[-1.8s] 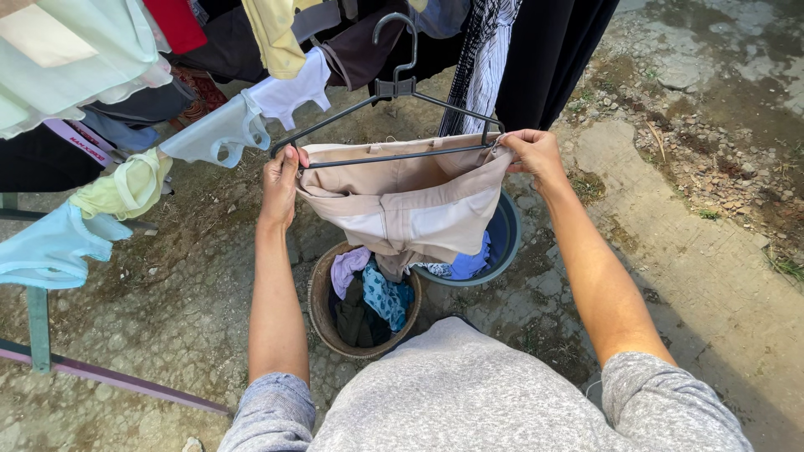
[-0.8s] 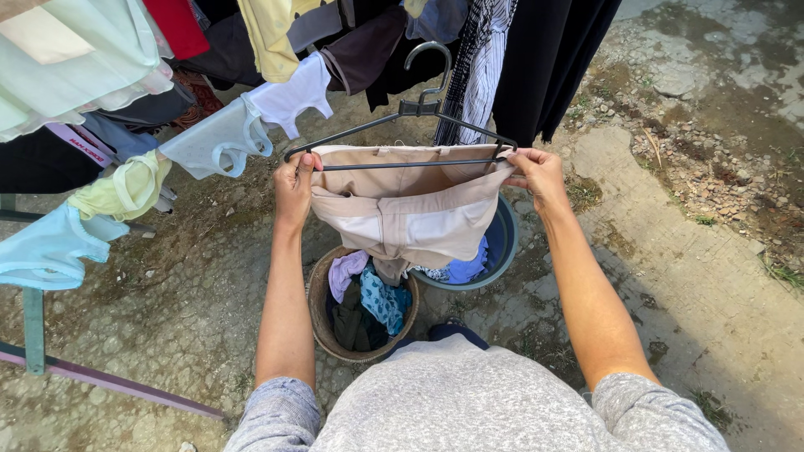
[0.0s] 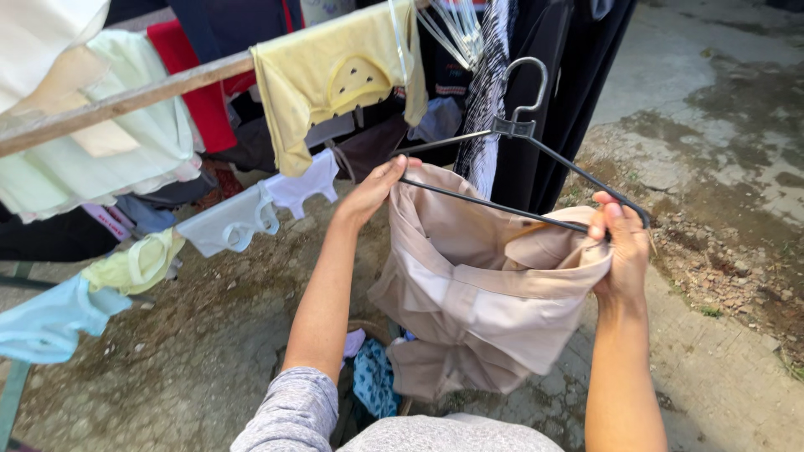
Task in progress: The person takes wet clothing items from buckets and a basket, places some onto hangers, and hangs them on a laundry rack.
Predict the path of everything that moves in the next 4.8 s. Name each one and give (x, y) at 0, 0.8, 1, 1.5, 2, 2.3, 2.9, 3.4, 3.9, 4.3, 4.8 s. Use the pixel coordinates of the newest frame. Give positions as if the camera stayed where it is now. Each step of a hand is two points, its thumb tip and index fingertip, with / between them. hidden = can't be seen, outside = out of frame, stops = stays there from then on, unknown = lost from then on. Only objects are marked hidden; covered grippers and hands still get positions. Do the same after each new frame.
black plastic hanger: (513, 163) (554, 73) (543, 60) outside outside outside outside outside outside hidden hidden
beige trousers: (484, 289) (501, 237) (502, 244) (461, 216) (452, 178) (450, 170) (438, 156) (447, 174) (438, 171) (424, 196) (424, 196)
bunch of wire hangers: (452, 31) outside outside outside outside outside outside outside (404, 2) hidden hidden
left hand: (400, 163)/(414, 171) (480, 5)/outside (450, 5)/outside outside outside outside (412, 10)/outside (422, 11)/outside (411, 8)/(388, 5) (355, 104)/(356, 99) (322, 282)/(326, 273)
right hand: (608, 205)/(589, 201) (577, 95)/(567, 89) (563, 83)/(554, 77) (499, 17)/(500, 14) outside outside outside outside (438, 12)/outside (401, 113)/(407, 94) (398, 253)/(394, 250)

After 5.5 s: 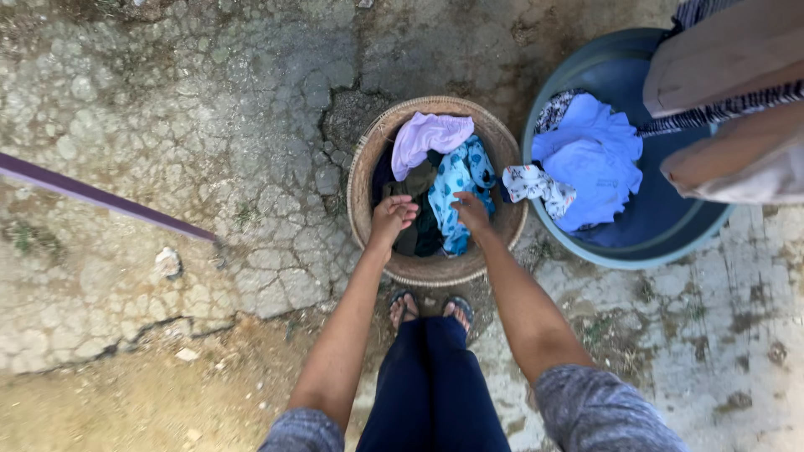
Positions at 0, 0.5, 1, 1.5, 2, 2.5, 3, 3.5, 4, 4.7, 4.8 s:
blue patterned baby jacket with white lining: (460, 191) (462, 193) (513, 221) (577, 395) (489, 388) (347, 365) outside (452, 388) outside (408, 246) (418, 254)
left hand: (403, 206)/(410, 200) (406, 211)/(405, 200) (446, 214)/(408, 158) (480, 189)/(520, 202) unknown
right hand: (453, 204)/(453, 197) (475, 198)/(473, 190) (624, 183)/(618, 142) (499, 431)/(456, 390) (679, 238)/(548, 169) (554, 194)/(508, 184) unknown

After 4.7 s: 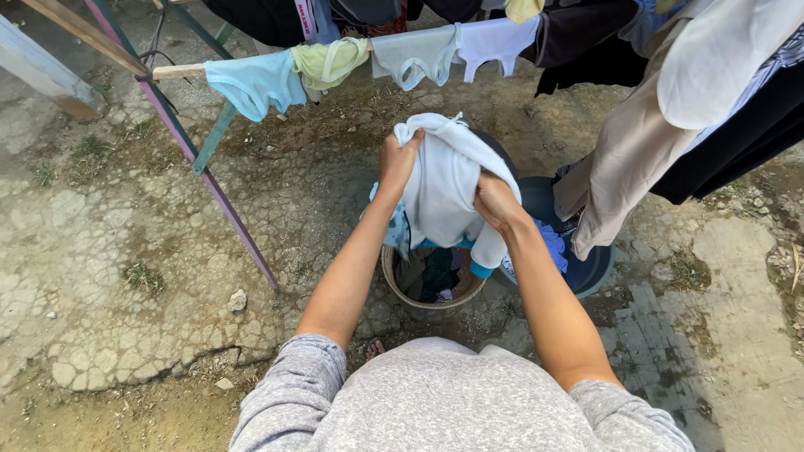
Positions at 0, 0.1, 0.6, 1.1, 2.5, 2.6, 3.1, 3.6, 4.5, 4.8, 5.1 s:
blue patterned baby jacket with white lining: (446, 182) (449, 184) (433, 202) (428, 186) (476, 182) (465, 193) (464, 202) (474, 208) (438, 195) (445, 208) (445, 224)
left hand: (421, 131)/(416, 138) (432, 137)/(426, 142) (423, 140)/(414, 151) (363, 148)/(363, 155) (419, 171)/(429, 172) (435, 164)/(439, 158) (487, 169)/(489, 168) (480, 162)/(481, 157) (432, 152)/(422, 151) (448, 163)/(440, 153) (463, 188)/(452, 169)
right hand: (462, 168)/(455, 153) (461, 170)/(462, 150) (449, 180)/(443, 156) (536, 169)/(545, 170) (529, 135)/(528, 138) (525, 145)/(544, 131) (488, 185)/(495, 173) (485, 176)/(490, 163) (487, 180)/(511, 132) (458, 188)/(463, 176) (465, 206)/(468, 205)

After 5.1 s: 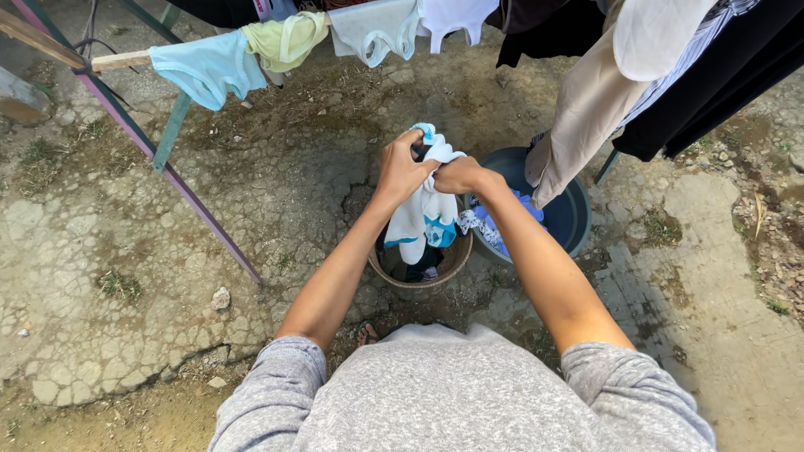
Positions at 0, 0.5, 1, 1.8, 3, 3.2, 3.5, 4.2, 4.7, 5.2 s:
blue patterned baby jacket with white lining: (422, 201) (403, 176) (394, 152) (408, 159) (386, 79) (359, 41) (341, 7) outside outside outside
left hand: (435, 162)/(423, 144) (328, 120)/(331, 116) (318, 112)/(308, 101) (401, 123)/(390, 96) (367, 32)/(355, 8) outside outside outside outside outside
right hand: (441, 180)/(444, 180) (509, 130)/(500, 123) (535, 138)/(535, 140) (417, 97)/(404, 80) outside outside outside outside outside outside

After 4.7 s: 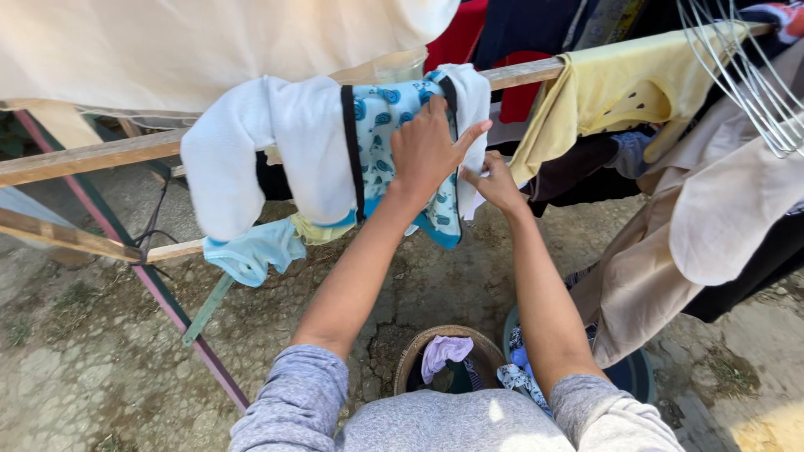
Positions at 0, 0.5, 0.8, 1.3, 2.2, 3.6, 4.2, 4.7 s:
blue patterned baby jacket with white lining: (345, 151) (398, 141) (352, 136) (356, 139) (422, 131) hidden hidden hidden
white printed baby pants: (520, 382) (520, 382) (520, 382) (520, 382) (520, 382) (520, 382) (533, 380) (546, 331)
left hand: (475, 126)/(439, 114) (382, 68)/(367, 41) (285, 158)/(239, 156) (158, 102)/(133, 95) (370, 143)/(356, 138) (514, 394)/(515, 396) (508, 384)/(510, 385) (547, 357)/(523, 328)
right hand: (465, 171)/(468, 156) (515, 27)/(522, 20) (510, 57)/(510, 37) (320, 141)/(330, 112) (533, 87)/(544, 87) (589, 419)/(583, 414) (545, 398)/(540, 390) (563, 341)/(561, 328)

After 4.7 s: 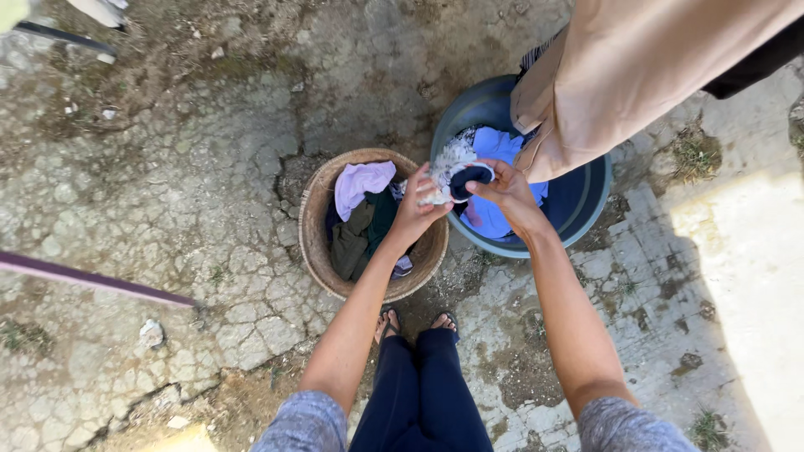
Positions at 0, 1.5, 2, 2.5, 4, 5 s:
white printed baby pants: (455, 169) (194, 217) (101, 212) (74, 232) (87, 189) (138, 185)
left hand: (452, 206)/(427, 166) outside/(32, 222) outside outside outside outside
right hand: (471, 186)/(473, 166) (204, 222)/(179, 214) (1, 259)/(29, 234) outside outside (242, 176)/(264, 160)

